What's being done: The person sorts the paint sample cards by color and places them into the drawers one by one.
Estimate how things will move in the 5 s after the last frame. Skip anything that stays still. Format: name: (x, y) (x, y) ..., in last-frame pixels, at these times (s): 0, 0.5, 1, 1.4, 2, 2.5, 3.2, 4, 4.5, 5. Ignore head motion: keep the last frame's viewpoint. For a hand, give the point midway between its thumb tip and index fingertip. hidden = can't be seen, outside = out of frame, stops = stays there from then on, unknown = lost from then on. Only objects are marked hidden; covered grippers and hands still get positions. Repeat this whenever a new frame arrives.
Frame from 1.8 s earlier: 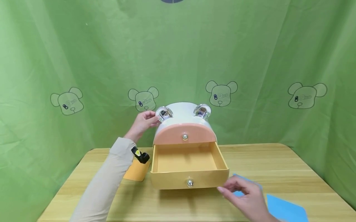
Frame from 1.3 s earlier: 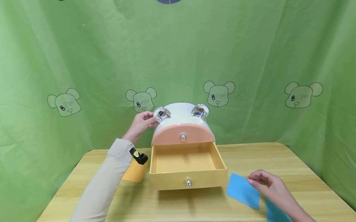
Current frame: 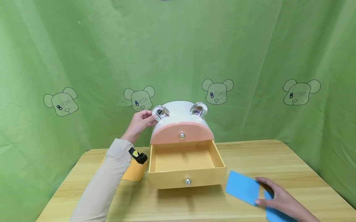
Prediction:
blue paint sample card: (242, 188) (243, 188) (243, 187) (243, 181) (244, 162) (238, 151) (208, 152) (191, 160) stops
right hand: (262, 186) (262, 189) (261, 188) (263, 181) (266, 162) (261, 152) (231, 148) (227, 150) (259, 165) (279, 182)

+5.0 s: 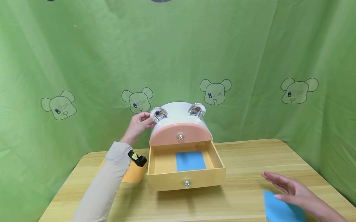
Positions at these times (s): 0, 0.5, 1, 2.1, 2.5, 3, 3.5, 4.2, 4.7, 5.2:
blue paint sample card: (283, 209) (283, 209) (287, 208) (271, 200) (270, 200) (271, 202) (273, 203) (257, 192) (250, 192) (250, 191)
right hand: (278, 181) (288, 189) (295, 203) (288, 195) (291, 199) (290, 199) (288, 199) (274, 182) (270, 184) (267, 187)

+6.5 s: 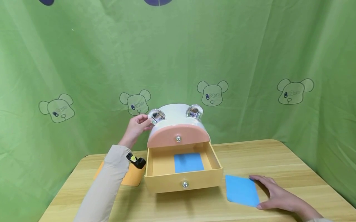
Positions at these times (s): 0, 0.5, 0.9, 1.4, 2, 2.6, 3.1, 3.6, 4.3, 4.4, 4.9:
blue paint sample card: (243, 191) (240, 188) (240, 188) (240, 188) (239, 188) (238, 188) (239, 187) (236, 175) stops
right hand: (260, 188) (259, 184) (258, 184) (258, 184) (257, 185) (254, 186) (256, 183) (257, 176) (254, 169) (253, 170) (251, 172)

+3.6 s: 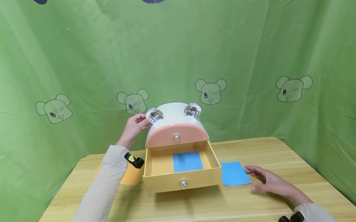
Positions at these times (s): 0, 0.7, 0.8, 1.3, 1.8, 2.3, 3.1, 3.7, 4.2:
blue paint sample card: (235, 174) (234, 173) (234, 173) (234, 174) (234, 174) (234, 174) (238, 163) (234, 147) (206, 150)
right hand: (256, 175) (253, 168) (252, 168) (250, 170) (249, 171) (250, 170) (255, 161) (252, 145) (225, 146)

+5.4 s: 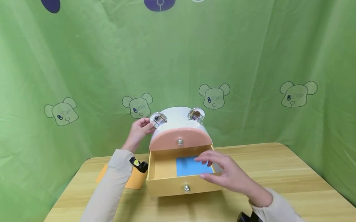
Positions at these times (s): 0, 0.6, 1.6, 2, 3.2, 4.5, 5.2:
yellow drawer: (186, 179) (186, 178) (184, 171) (182, 166) (181, 157) stops
left hand: (163, 123) (163, 123) (163, 123) (163, 123) (162, 123) (190, 174) (193, 172)
right hand: (206, 167) (199, 190) (193, 178) (191, 172) (199, 152) (209, 118) (209, 119)

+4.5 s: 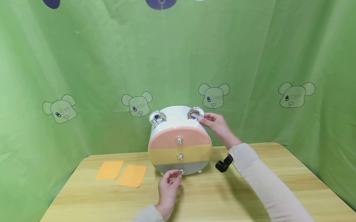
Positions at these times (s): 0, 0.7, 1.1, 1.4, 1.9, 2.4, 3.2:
gray drawer: (181, 168) (181, 168) (181, 168) (181, 168) (181, 169) (181, 173) (182, 182)
left hand: (189, 172) (192, 171) (192, 169) (192, 170) (192, 172) (192, 177) (192, 192)

